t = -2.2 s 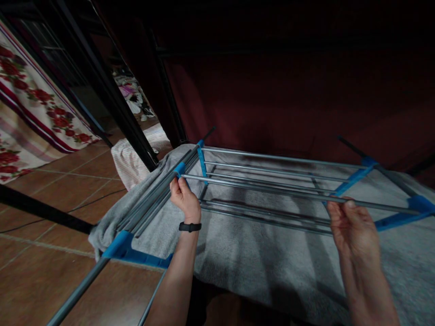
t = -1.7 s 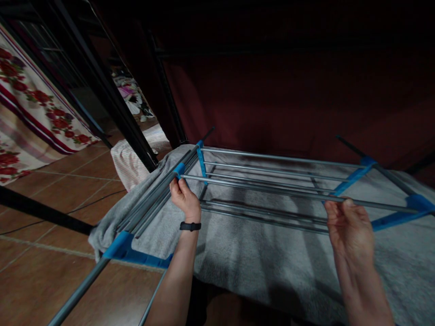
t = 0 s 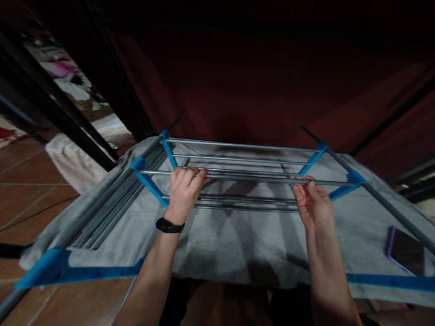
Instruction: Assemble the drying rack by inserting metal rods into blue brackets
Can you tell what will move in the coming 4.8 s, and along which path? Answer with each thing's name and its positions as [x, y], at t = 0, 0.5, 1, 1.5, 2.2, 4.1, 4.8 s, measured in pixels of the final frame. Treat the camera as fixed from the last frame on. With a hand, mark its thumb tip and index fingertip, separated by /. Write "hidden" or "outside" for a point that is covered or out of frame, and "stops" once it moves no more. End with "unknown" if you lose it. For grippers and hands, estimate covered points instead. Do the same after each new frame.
left hand: [207, 180]/[208, 171] [207, 180]/[209, 172] [207, 181]/[208, 172] [211, 181]/[213, 173] [211, 177]/[218, 166] [145, 180]/[152, 183] [138, 170]/[146, 169]
right hand: [308, 183]/[309, 184] [309, 184]/[309, 184] [312, 185]/[311, 183] [311, 186]/[313, 185] [337, 194]/[353, 183] unknown

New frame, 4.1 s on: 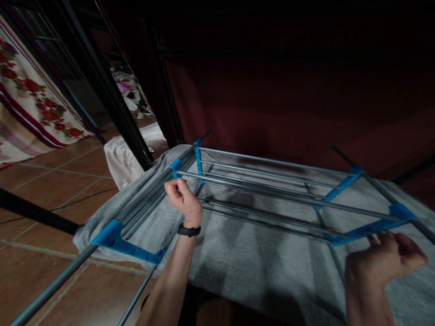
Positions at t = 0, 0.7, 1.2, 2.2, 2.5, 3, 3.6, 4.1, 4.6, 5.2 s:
left hand: [181, 182]/[185, 186] [176, 173]/[180, 173] [176, 173]/[181, 175] [179, 172]/[180, 174] [175, 180]/[174, 177] [230, 189]/[232, 178] [229, 184]/[235, 173] [230, 185]/[234, 174] [231, 185]/[231, 176] [232, 187]/[232, 178]

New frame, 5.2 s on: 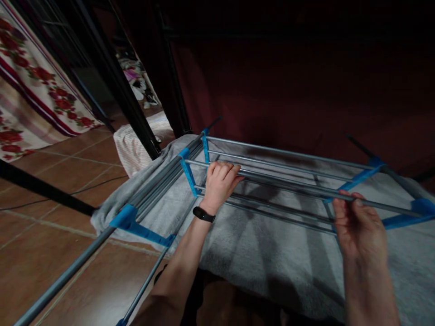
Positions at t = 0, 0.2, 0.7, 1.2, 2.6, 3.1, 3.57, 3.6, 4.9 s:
right hand: [352, 204]/[360, 209] [352, 203]/[359, 206] [352, 201]/[356, 201] [353, 202]/[357, 201] [371, 200]/[365, 195] [369, 203]/[369, 197] [365, 202]/[368, 197] stops

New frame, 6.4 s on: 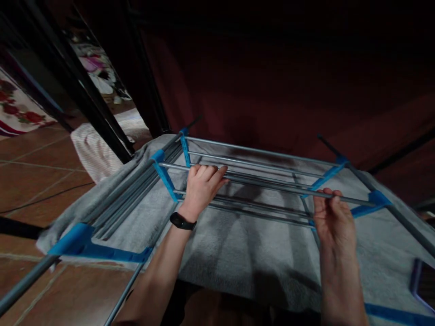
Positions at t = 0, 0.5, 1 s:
right hand: [333, 197]/[336, 195] [343, 204]/[340, 212] [355, 207]/[369, 199]

